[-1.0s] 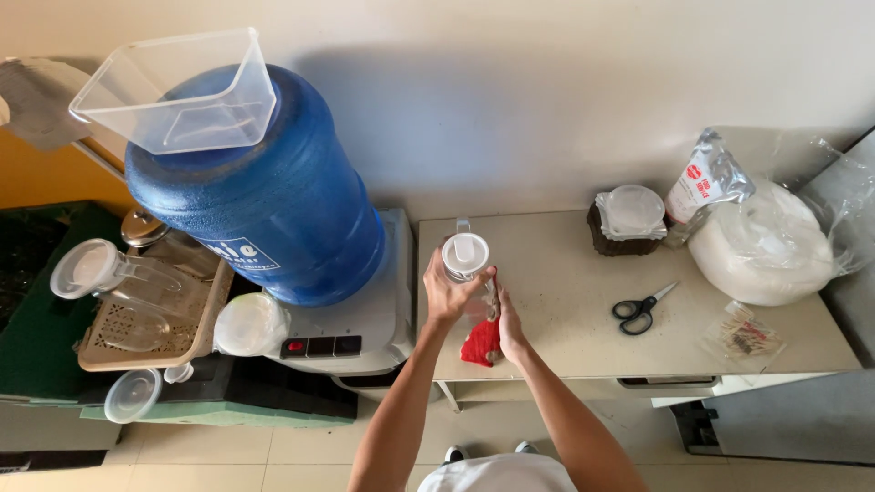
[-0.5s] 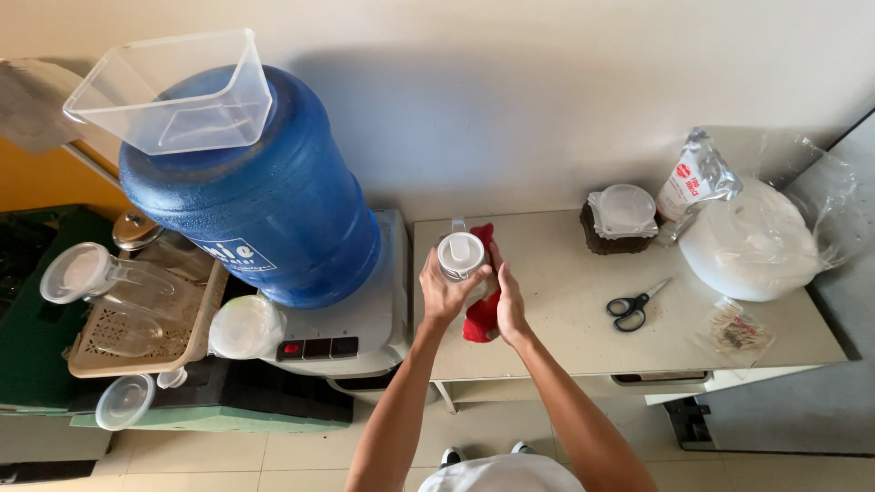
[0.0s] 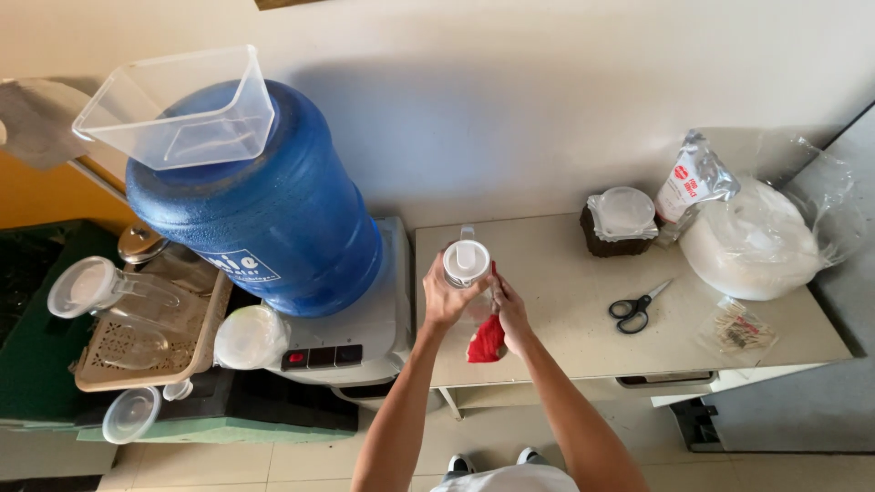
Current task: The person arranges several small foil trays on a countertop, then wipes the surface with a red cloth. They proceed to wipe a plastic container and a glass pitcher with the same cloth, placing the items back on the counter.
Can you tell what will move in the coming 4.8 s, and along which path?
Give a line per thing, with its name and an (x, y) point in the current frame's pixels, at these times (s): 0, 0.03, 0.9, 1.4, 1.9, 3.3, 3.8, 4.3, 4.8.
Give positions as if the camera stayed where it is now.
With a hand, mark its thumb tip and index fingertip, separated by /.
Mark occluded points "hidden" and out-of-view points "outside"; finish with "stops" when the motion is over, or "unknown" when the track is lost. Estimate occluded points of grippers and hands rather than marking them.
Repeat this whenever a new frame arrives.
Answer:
red cloth: (487, 335) (488, 335) (498, 308) (496, 329) (497, 322) (525, 306) (499, 341) (495, 338) (497, 329)
left hand: (490, 275)/(461, 245) (490, 276)/(461, 244) (497, 279)/(447, 247) (488, 279)/(456, 248) (487, 286)/(457, 247) (496, 280)/(439, 252) (485, 280)/(448, 254) (483, 281)/(449, 251) (486, 285)/(453, 248)
right hand: (497, 282)/(491, 271) (496, 283)/(491, 272) (500, 250)/(491, 242) (510, 276)/(496, 282) (514, 281)/(503, 263) (523, 257)/(503, 251) (494, 289)/(498, 304) (500, 287)/(495, 291) (498, 271)/(485, 268)

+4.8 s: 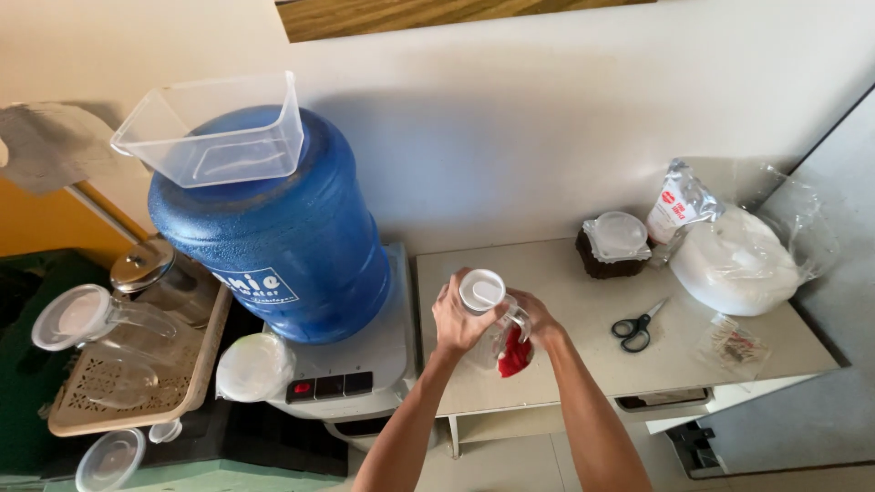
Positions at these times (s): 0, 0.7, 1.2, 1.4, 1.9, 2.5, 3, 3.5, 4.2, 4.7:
clear glass pitcher with white lid: (484, 317) (481, 315) (488, 320) (490, 318) (497, 321) (499, 316) (501, 313) (493, 318) (524, 277) (577, 238)
red cloth: (515, 351) (514, 348) (518, 351) (512, 378) (517, 290) (535, 381) (551, 380) stops
left hand: (506, 306)/(470, 273) (503, 305)/(471, 271) (505, 306)/(472, 272) (506, 307)/(474, 273) (520, 314)/(469, 279) (519, 307)/(470, 275) (500, 304)/(456, 276) (483, 311)/(460, 287) (512, 262)/(500, 241) (571, 241)/(543, 227)
right hand: (508, 296)/(495, 294) (509, 298)/(498, 291) (524, 314)/(512, 297) (518, 336)/(508, 326) (525, 320)/(522, 295) (553, 351)/(548, 317) (550, 283)/(532, 299) (516, 310)/(516, 328) (542, 279)/(536, 299) (586, 240)/(578, 257)

